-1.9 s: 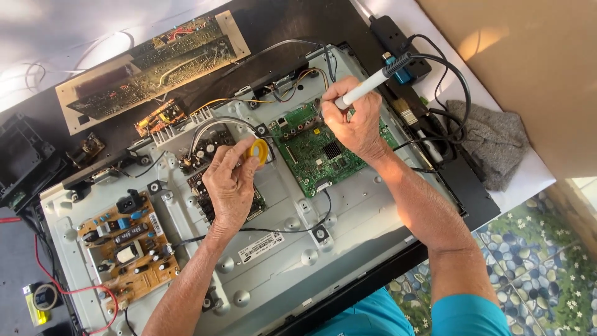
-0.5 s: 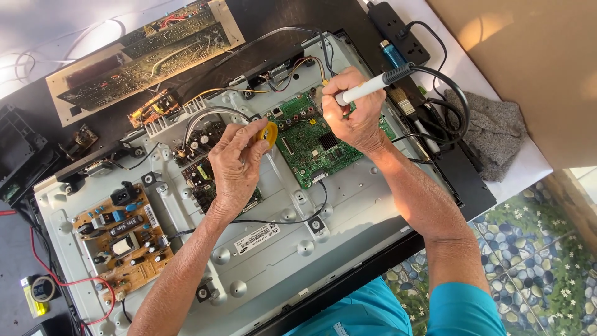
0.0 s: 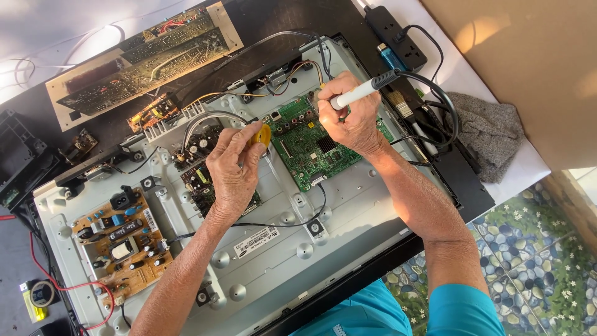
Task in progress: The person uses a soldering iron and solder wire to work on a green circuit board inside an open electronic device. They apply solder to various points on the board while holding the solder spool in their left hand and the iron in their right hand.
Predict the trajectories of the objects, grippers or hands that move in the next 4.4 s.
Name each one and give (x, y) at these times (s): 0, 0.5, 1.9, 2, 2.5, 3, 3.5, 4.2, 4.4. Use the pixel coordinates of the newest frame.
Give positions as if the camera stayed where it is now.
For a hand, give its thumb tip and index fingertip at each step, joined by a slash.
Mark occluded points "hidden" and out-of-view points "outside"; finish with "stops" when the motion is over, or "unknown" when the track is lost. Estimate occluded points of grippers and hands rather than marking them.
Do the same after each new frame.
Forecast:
white and grey soldering iron: (353, 95) (360, 92) (266, 140) (262, 140) (246, 189) (253, 182) (274, 161) (272, 157) (268, 163)
yellow solder wire spool: (262, 136) (264, 135) (162, 196) (160, 196) (165, 198) (173, 204) (168, 212) stops
left hand: (261, 142)/(258, 123) (261, 140)/(258, 122) (154, 204)/(144, 188) (154, 205)/(144, 190) (157, 208)/(147, 193) (164, 216)/(157, 200) (159, 217)/(158, 202) (159, 212)/(161, 198) (159, 211)/(161, 198)
right hand: (320, 99)/(320, 97) (325, 93)/(326, 94) (234, 152)/(236, 151) (231, 159)/(231, 157) (226, 216)/(221, 207) (228, 204)/(227, 199) (237, 174)/(237, 172) (239, 171)/(241, 165) (233, 178)/(234, 171)

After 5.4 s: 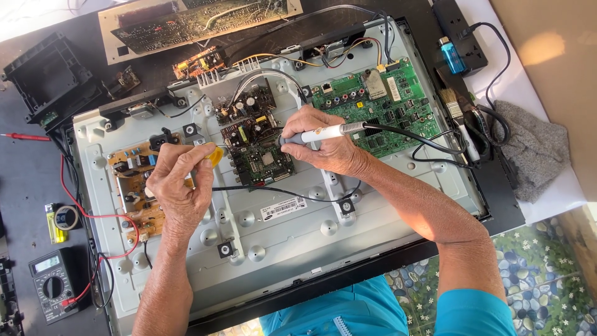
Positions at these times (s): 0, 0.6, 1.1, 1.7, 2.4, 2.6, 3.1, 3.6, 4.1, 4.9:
white and grey soldering iron: (315, 134) (313, 138) (315, 138) (313, 141) (314, 140) (312, 141) (309, 142) (313, 140) (312, 141) (333, 125)
yellow solder wire spool: (214, 157) (215, 155) (213, 155) (210, 156) (207, 155) (208, 157) (201, 158) (199, 158) (199, 158) (210, 161)
left hand: (202, 155)/(211, 146) (203, 155)/(211, 145) (201, 154)/(210, 145) (198, 156)/(208, 146) (195, 154)/(205, 145) (195, 155)/(205, 145) (191, 159)/(203, 151) (188, 159)/(199, 149) (188, 157)/(199, 148) (199, 159)/(207, 150)
right hand: (279, 144)/(282, 135) (278, 146)/(282, 137) (279, 145)/(281, 138) (278, 146)/(279, 140) (277, 147)/(279, 140) (276, 147)/(278, 141) (274, 150)/(277, 142) (276, 149)/(281, 142) (275, 150)/(280, 142) (297, 130)/(303, 129)

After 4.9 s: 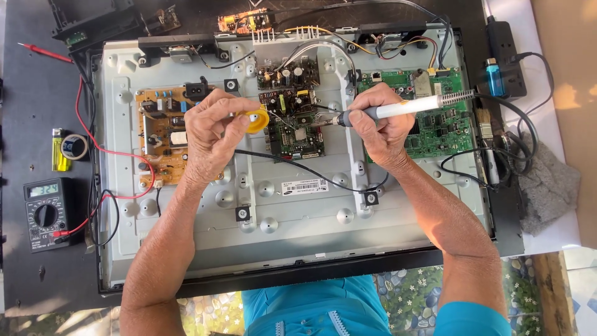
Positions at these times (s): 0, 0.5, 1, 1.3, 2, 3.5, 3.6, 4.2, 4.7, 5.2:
white and grey soldering iron: (387, 111) (382, 119) (373, 123) (373, 126) (368, 124) (366, 125) (367, 123) (372, 116) (368, 121) (385, 115)
yellow solder wire spool: (256, 119) (261, 124) (264, 125) (264, 126) (259, 124) (251, 120) (251, 120) (252, 120) (246, 113) (245, 111)
left hand: (245, 113)/(255, 106) (254, 118)/(265, 109) (255, 118)/(267, 112) (254, 118)/(266, 113) (251, 118)/(263, 114) (240, 111)/(254, 107) (241, 112)/(254, 108) (241, 113)/(254, 107) (232, 107)/(243, 101) (234, 105)/(244, 99)
right hand: (350, 108)/(354, 109) (342, 117)/(345, 125) (332, 124)/(337, 130) (331, 127)/(338, 132) (330, 127)/(334, 130) (326, 128)/(329, 123) (328, 127)/(331, 121) (337, 120)/(339, 117) (329, 132)/(334, 122) (350, 117)/(349, 109)

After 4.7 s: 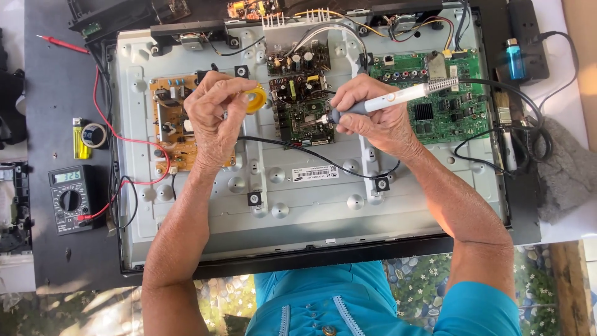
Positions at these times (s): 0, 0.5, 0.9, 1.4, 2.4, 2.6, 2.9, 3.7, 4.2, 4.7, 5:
white and grey soldering iron: (377, 104) (394, 97) (380, 97) (386, 93) (368, 95) stops
yellow solder wire spool: (254, 98) (253, 96) (262, 99) (243, 84) (267, 87) stops
left hand: (240, 93)/(251, 86) (242, 91)/(252, 84) (250, 94)/(262, 88) (231, 84)/(237, 71) (260, 90)/(270, 75) (262, 91)/(271, 76) (263, 93)/(272, 77) (262, 92)/(271, 78) (258, 90)/(266, 74) (258, 92)/(266, 78) (256, 92)/(266, 79)
right hand: (337, 116)/(342, 105) (358, 101)/(357, 92) (349, 101)/(352, 88) (351, 94)/(357, 79) (338, 91)/(340, 78) (337, 92)/(339, 79) (336, 92)/(337, 80) (336, 91)/(338, 79) stops

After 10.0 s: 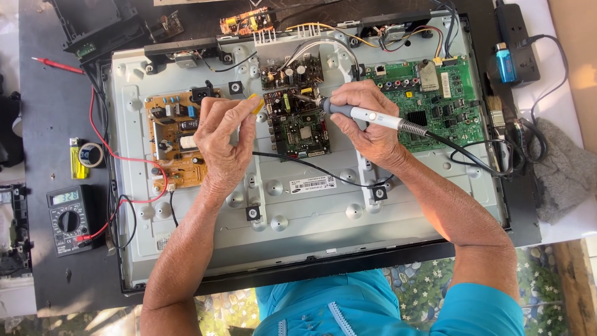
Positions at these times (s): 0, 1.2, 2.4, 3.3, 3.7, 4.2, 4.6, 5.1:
white and grey soldering iron: (363, 114) (356, 90) (353, 117) (351, 120) (352, 106) (342, 123) stops
right hand: (333, 111)/(334, 101) (326, 90)/(328, 80) (316, 108)/(324, 102) (318, 118)/(318, 104) (322, 107)/(321, 97) (313, 118)/(310, 107) (311, 122)/(310, 107) (312, 116)/(312, 103)

